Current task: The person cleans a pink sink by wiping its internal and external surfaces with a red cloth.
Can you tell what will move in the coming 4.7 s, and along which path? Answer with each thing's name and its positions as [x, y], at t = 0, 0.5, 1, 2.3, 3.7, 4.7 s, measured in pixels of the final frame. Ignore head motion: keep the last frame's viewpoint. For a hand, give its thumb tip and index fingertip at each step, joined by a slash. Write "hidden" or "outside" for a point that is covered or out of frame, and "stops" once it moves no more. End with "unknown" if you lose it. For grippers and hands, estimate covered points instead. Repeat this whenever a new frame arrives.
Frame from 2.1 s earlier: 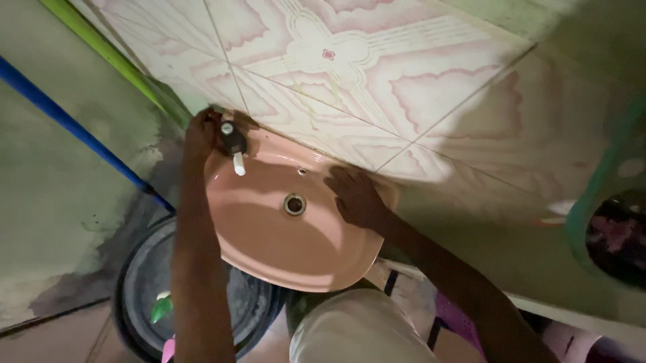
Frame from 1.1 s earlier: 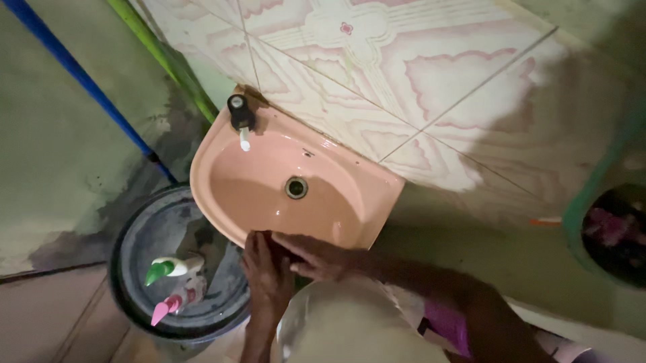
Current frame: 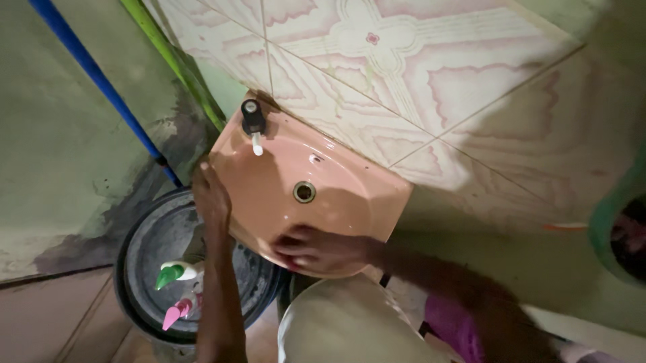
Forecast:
red cloth: [290, 248] [298, 140] [336, 176] [222, 173] [290, 147] [259, 175]
left hand: [203, 165]/[206, 161] [219, 163]/[205, 155] [219, 163]/[206, 158] [200, 171]/[197, 160] [203, 174]/[201, 162] [197, 173]/[203, 164]
right hand: [302, 244]/[285, 232] [306, 175]/[292, 164] [346, 192]/[332, 184] [232, 168]/[229, 167] [294, 146]/[296, 138] [262, 166]/[258, 165]

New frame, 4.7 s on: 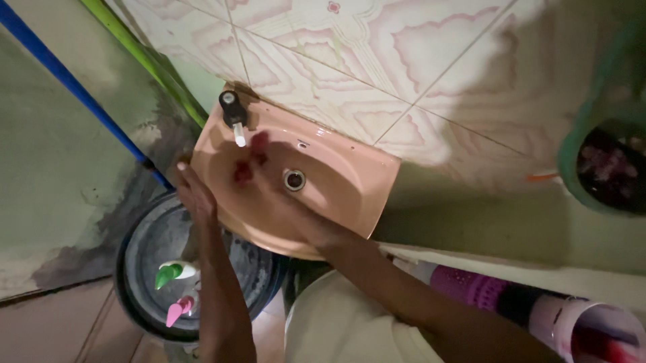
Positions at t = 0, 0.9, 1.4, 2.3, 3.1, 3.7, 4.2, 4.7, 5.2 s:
red cloth: [247, 164] [197, 143] [207, 197] [268, 120] [204, 151] [308, 245] [293, 127] [332, 154] [280, 244]
left hand: [181, 164]/[188, 156] [178, 171]/[175, 159] [142, 194]/[155, 165] [178, 170]/[174, 158] [168, 173]/[172, 157] [161, 178]/[166, 159] [187, 166]/[180, 156] [199, 162]/[194, 154] [195, 161]/[191, 153]
right hand: [250, 155]/[245, 155] [198, 160]/[202, 129] [215, 214]/[207, 204] [276, 125]/[275, 118] [210, 172]/[206, 144] [320, 259]/[308, 252] [296, 155]/[290, 141] [344, 175]/[339, 175] [289, 251]/[274, 242]

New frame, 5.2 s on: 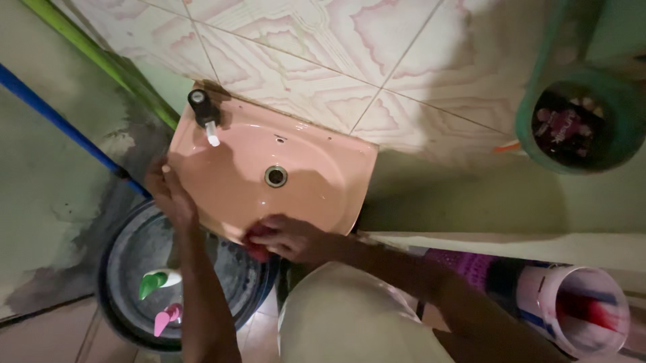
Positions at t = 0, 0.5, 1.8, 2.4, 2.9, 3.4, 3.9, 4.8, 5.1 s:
red cloth: [258, 242] [220, 157] [314, 221] [224, 109] [314, 223] [219, 150] [214, 161] [267, 253] [286, 219]
left hand: [166, 169]/[162, 161] [158, 171]/[159, 162] [160, 172]/[162, 164] [160, 170]/[157, 162] [155, 169]/[155, 159] [159, 174]/[157, 164] [155, 174]/[155, 164] [138, 193]/[144, 173] [139, 189]/[145, 171]
right hand: [268, 249]/[252, 241] [225, 170]/[224, 153] [311, 223]/[324, 217] [246, 126]/[235, 106] [329, 239]/[304, 224] [227, 148]/[226, 139] [211, 178]/[203, 166] [277, 252]/[280, 245] [281, 234]/[282, 228]

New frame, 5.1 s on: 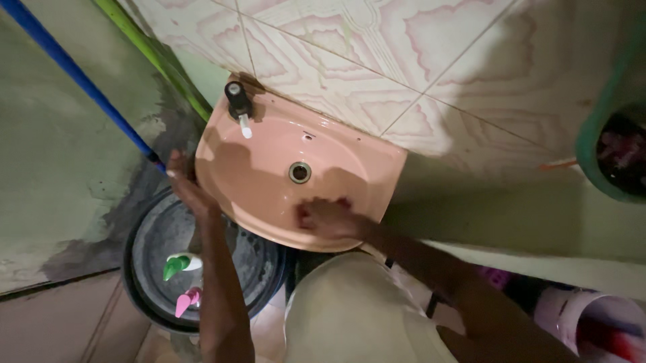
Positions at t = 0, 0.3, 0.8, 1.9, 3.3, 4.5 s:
red cloth: [309, 214] [264, 142] [274, 218] [355, 157] [326, 212] [214, 120]
left hand: [169, 171]/[175, 154] [170, 172]/[174, 154] [174, 169]/[179, 151] [215, 153]/[197, 146] [196, 159]/[185, 149] [211, 91]/[216, 92]
right hand: [303, 228]/[303, 222] [258, 193]/[260, 186] [299, 206]/[285, 212] [367, 188]/[358, 161] [333, 233]/[318, 216] [334, 209]/[329, 183]

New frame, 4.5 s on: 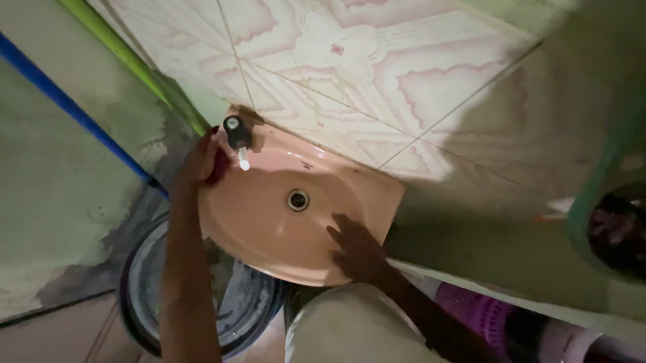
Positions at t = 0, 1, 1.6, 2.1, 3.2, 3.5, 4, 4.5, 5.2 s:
red cloth: [217, 161] [319, 282] [375, 243] [288, 165] [280, 276] [246, 209] [236, 257] [357, 217] [278, 156]
left hand: [215, 135]/[220, 134] [327, 285]/[300, 260] [228, 245]/[201, 227] [227, 229]/[198, 214] [220, 219]/[195, 209] [216, 221]/[194, 209] [194, 226]/[200, 208] [211, 224]/[195, 211] [228, 225]/[198, 211]
right hand: [334, 255]/[329, 229] [347, 269]/[347, 239] [373, 267]/[367, 242] [306, 197]/[288, 169] [292, 295]/[274, 275] [247, 230]/[248, 195] [244, 274]/[225, 245] [360, 245]/[356, 219] [295, 173]/[277, 152]

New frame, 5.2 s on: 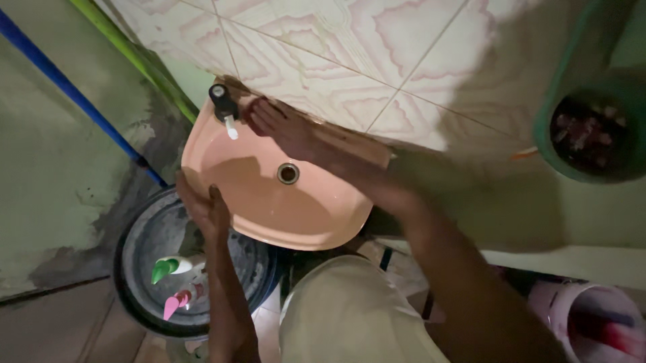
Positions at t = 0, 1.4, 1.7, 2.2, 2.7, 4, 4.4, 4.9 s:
red cloth: [257, 116] [211, 207] [186, 174] [189, 163] [203, 128] [235, 196] [345, 196] [261, 108]
left hand: [212, 188]/[180, 174] [176, 191]/[185, 176] [208, 185]/[190, 168] [203, 175]/[175, 153] [211, 152]/[193, 120] [261, 213]/[248, 191] [361, 216]/[347, 185] [289, 115]/[260, 102]
right hand: [277, 133]/[256, 112] [222, 234]/[206, 201] [191, 216]/[174, 183] [268, 219]/[250, 191] [331, 186]/[328, 165] [331, 179]/[329, 156] [365, 161]/[360, 139] [384, 158]/[378, 136]

